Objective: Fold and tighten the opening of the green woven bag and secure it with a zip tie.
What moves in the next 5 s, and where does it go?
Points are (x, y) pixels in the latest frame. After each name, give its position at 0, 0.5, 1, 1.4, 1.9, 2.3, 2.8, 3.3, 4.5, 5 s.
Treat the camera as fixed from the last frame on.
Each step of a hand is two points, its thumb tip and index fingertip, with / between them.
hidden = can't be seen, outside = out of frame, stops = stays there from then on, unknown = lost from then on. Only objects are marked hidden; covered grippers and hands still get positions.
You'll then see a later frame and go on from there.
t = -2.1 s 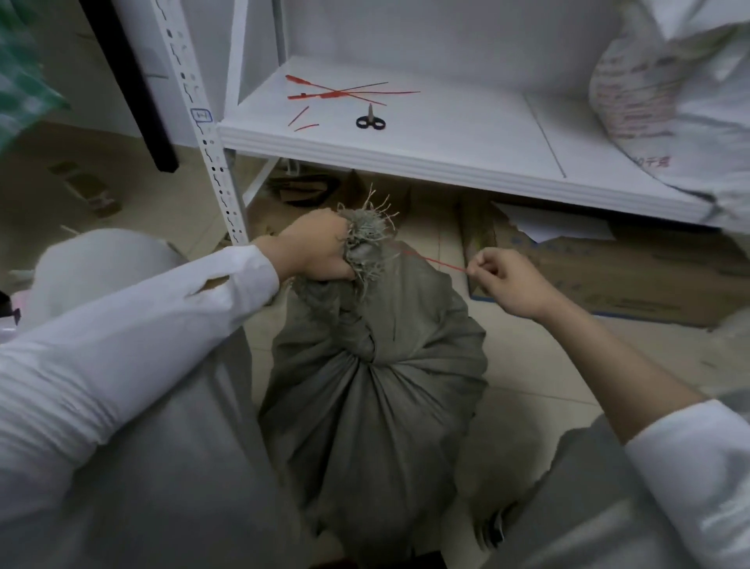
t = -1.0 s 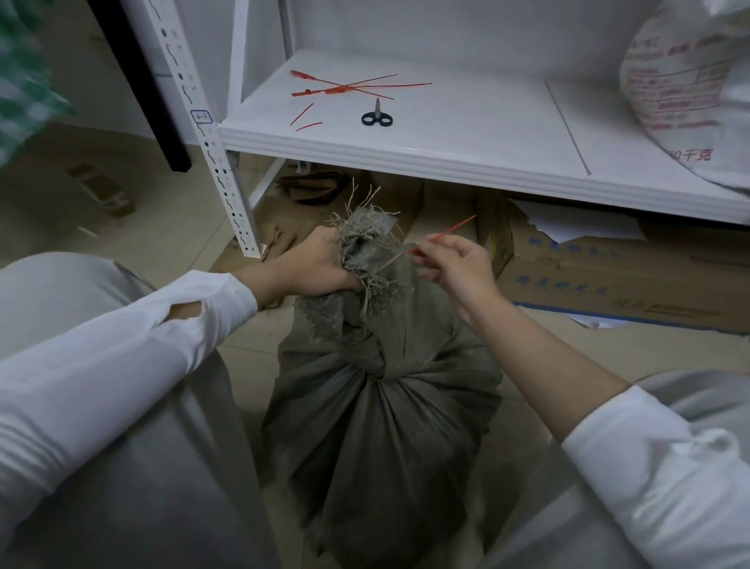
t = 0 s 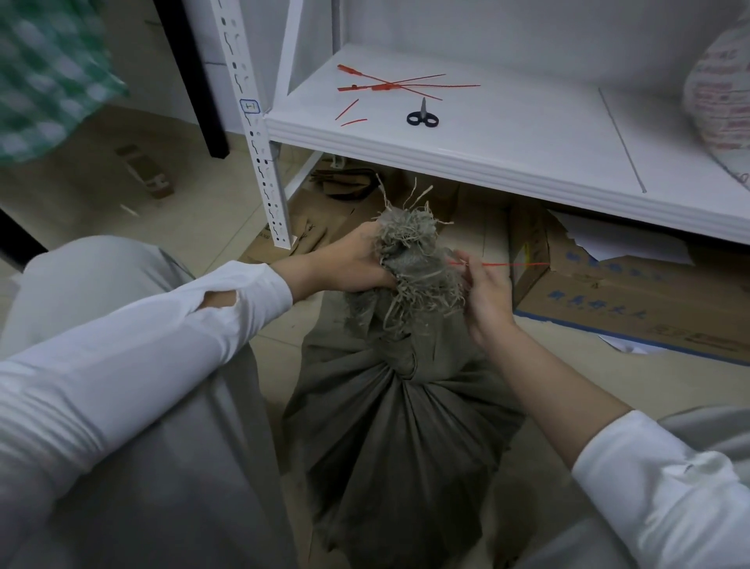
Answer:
green woven bag: (402, 393) (402, 388) (402, 395) (404, 396) (402, 407) (411, 411) (413, 409) (412, 409) (400, 421) (399, 414)
red zip tie: (471, 264) (366, 359) (378, 353) (364, 369) (356, 379) (377, 370) (403, 366) (400, 393) (399, 386) (392, 375)
left hand: (408, 276)/(414, 256) (402, 261)/(403, 245) (394, 250)/(383, 231) (384, 251)/(342, 235) (371, 364)/(369, 355) (377, 381)/(373, 376) (387, 365)/(394, 352) (399, 381)/(396, 383) (388, 389)/(380, 391) (383, 381)/(379, 380)
right hand: (469, 258)/(450, 257) (408, 323)/(396, 318) (386, 347)/(387, 324) (381, 339)/(390, 321) (378, 336)/(399, 316) (383, 336)/(408, 316) (385, 334)/(407, 319) (387, 336)/(401, 323) (391, 346)/(390, 329) (430, 325)/(430, 330)

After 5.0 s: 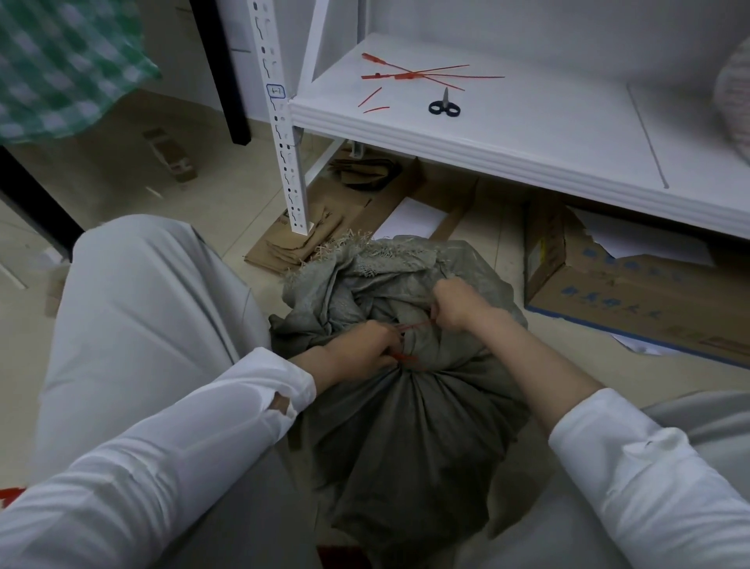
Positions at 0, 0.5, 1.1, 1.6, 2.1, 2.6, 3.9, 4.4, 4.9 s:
red zip tie: (403, 355) (422, 352) (425, 346) (422, 336) (414, 325) (406, 313) (401, 335) stops
left hand: (394, 361)/(390, 360) (410, 361)/(402, 356) (414, 351)/(407, 354) (415, 347)/(406, 351) (409, 337)/(398, 345) (405, 324)/(397, 333) (396, 338)/(399, 340) (399, 332)/(400, 337) (397, 330)/(397, 333)
right hand: (442, 310)/(442, 315) (445, 365)/(439, 364) (425, 359)/(424, 361) (417, 347)/(411, 346) (410, 336)/(411, 342) (420, 315)/(423, 327) (412, 337)/(426, 345) (411, 337)/(418, 348) (404, 337)/(414, 351)

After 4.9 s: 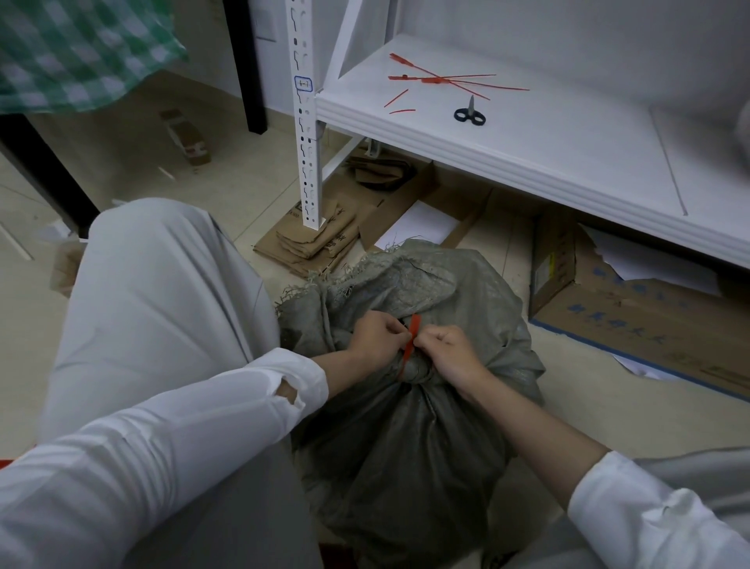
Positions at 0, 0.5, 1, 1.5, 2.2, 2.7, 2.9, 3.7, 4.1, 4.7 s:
red zip tie: (411, 338) (412, 337) (410, 336) (412, 338) (403, 331) (408, 336) (410, 334) (406, 338) (414, 342) (416, 355)
right hand: (415, 341)/(425, 356) (412, 339)/(418, 358) (415, 337)/(431, 352) (415, 338)/(432, 351) (414, 335)/(415, 344) (411, 338)/(418, 347) (411, 337)/(418, 346) (413, 340)/(423, 342) (417, 347)/(424, 349) (421, 340)/(422, 354)

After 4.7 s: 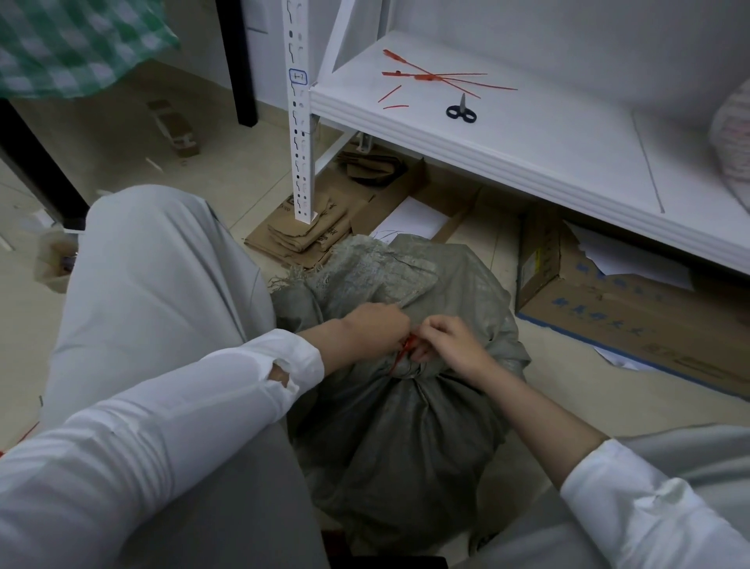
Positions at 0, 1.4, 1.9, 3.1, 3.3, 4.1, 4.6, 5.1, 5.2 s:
red zip tie: (409, 344) (421, 345) (416, 363) (415, 356) (416, 344) (407, 335) (407, 345) stops
left hand: (402, 331)/(395, 330) (420, 336)/(418, 374) (408, 383)/(426, 364) (414, 377)/(424, 347) (420, 375)/(423, 350) (414, 362)/(421, 338) (429, 332)/(423, 330) (434, 276)/(416, 284) (437, 259)/(424, 264)
right hand: (414, 330)/(416, 343) (416, 342)/(424, 372) (428, 376)/(426, 385) (435, 353)/(434, 348) (432, 354)/(433, 349) (423, 347)/(421, 344) (446, 309)/(451, 301) (450, 275)/(452, 275) (445, 260)/(445, 258)

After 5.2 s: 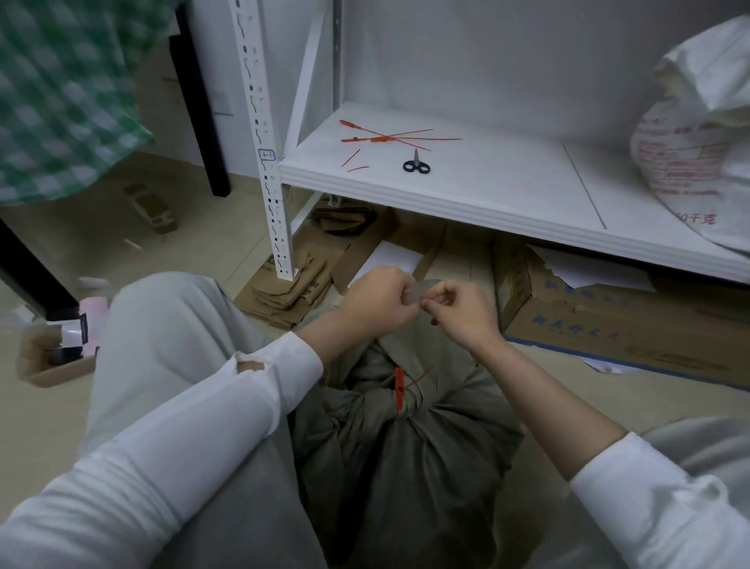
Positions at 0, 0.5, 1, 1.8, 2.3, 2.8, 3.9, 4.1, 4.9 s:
black-handled scissors: (416, 163) (416, 163) (412, 157) (420, 180) (413, 189) (430, 315) (471, 398) (454, 393) (441, 386)
left hand: (414, 302)/(403, 309) (391, 201)/(383, 203) (379, 156)/(373, 164) (380, 168)/(375, 176) (379, 194)/(373, 202) (392, 292)/(396, 283) (417, 350)/(398, 359) (412, 345)/(393, 356) (414, 344)/(394, 355)
right hand: (421, 301)/(421, 300) (412, 202)/(410, 193) (394, 175)/(403, 168) (414, 184)/(429, 178) (405, 193)/(422, 204) (416, 319)/(435, 335) (469, 413)/(498, 405) (456, 405)/(479, 400) (441, 397)/(459, 381)

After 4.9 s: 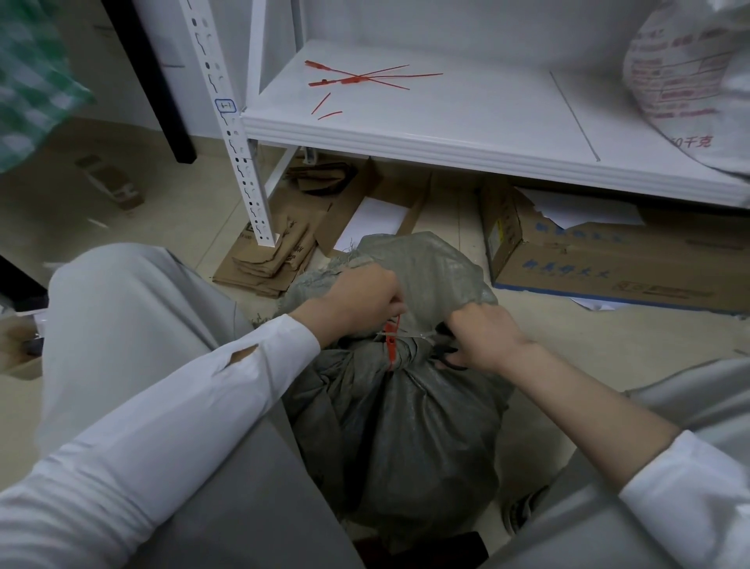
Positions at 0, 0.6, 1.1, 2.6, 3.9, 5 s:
black-handled scissors: (437, 339) (424, 346) (414, 346) (428, 328) (392, 117) (372, 103)
thin red zip tie tail piece: hidden hidden hidden (399, 277) (337, 81) (339, 101)
left hand: (407, 299)/(386, 312) (411, 299)/(388, 315) (417, 300)/(394, 316) (392, 248)/(380, 268) (318, 78)/(320, 81) (344, 109)/(339, 105)
right hand: (438, 350)/(455, 332) (432, 353)/(442, 335) (412, 358)/(430, 329) (424, 331)/(445, 325) (378, 133)/(399, 137) (364, 112)/(380, 111)

